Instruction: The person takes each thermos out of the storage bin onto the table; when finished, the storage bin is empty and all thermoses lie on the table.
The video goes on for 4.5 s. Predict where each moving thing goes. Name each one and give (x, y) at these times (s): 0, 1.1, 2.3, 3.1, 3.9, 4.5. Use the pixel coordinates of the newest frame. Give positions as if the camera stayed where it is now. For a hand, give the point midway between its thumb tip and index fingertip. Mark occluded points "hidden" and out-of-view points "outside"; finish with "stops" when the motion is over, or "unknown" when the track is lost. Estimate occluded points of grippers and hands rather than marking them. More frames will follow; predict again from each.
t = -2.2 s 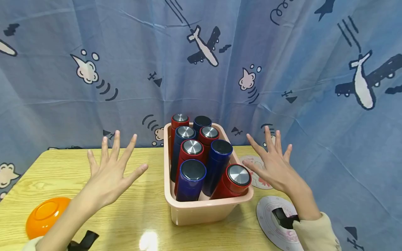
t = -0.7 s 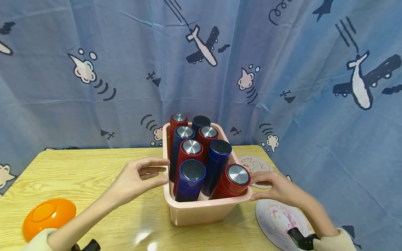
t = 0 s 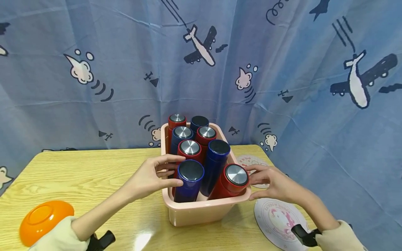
glossy blue thermos with black top: (188, 183) (191, 187) (188, 181) (182, 173) (179, 160) (171, 153)
left hand: (191, 171) (201, 182) (197, 173) (189, 158) (182, 133) (171, 115)

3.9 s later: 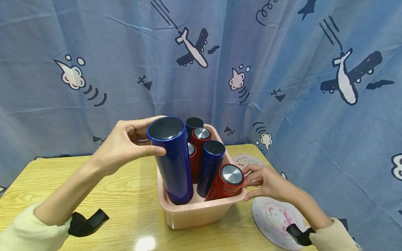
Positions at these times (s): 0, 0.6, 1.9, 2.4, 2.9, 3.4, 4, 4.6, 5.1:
glossy blue thermos with black top: (173, 162) (165, 156) (120, 163) (122, 172) (127, 175) (134, 165) (134, 157) (133, 155) (136, 150)
left hand: (175, 135) (164, 118) (118, 136) (126, 150) (134, 153) (139, 144) (139, 136) (136, 135) (139, 130)

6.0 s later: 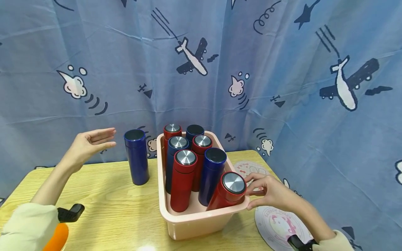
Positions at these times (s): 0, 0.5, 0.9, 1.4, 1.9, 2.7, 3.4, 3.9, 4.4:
left hand: (123, 137) (149, 156) (177, 156) (189, 154) (191, 159) (195, 163) stops

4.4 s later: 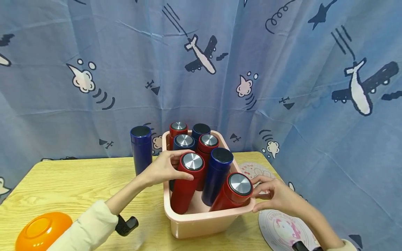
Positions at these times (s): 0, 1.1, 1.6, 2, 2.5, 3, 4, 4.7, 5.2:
red thermos with silver top: (186, 184) (181, 162) (182, 149) (165, 144) (139, 148) (129, 161) (110, 174) (109, 164) (110, 160)
left hand: (200, 163) (191, 134) (189, 113) (168, 104) (137, 111) (131, 129) (113, 152) (114, 143) (113, 139)

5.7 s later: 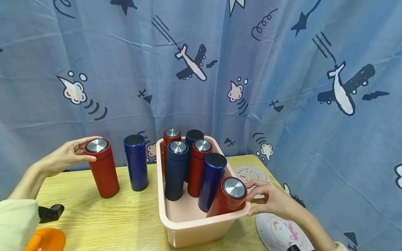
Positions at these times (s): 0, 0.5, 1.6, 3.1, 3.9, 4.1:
left hand: (108, 148) (104, 147) (109, 144) (110, 152) (167, 154) (173, 149)

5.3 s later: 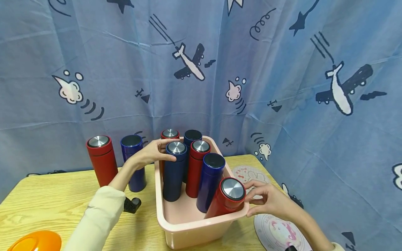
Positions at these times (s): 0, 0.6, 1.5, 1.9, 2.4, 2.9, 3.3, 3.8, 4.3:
matte navy thermos with silver top: (174, 172) (175, 172) (174, 174) (173, 175) (172, 174) (172, 166) (171, 159) (169, 152) (163, 139)
left hand: (186, 149) (188, 151) (186, 153) (184, 155) (183, 154) (182, 142) (180, 132) (176, 122) (167, 102)

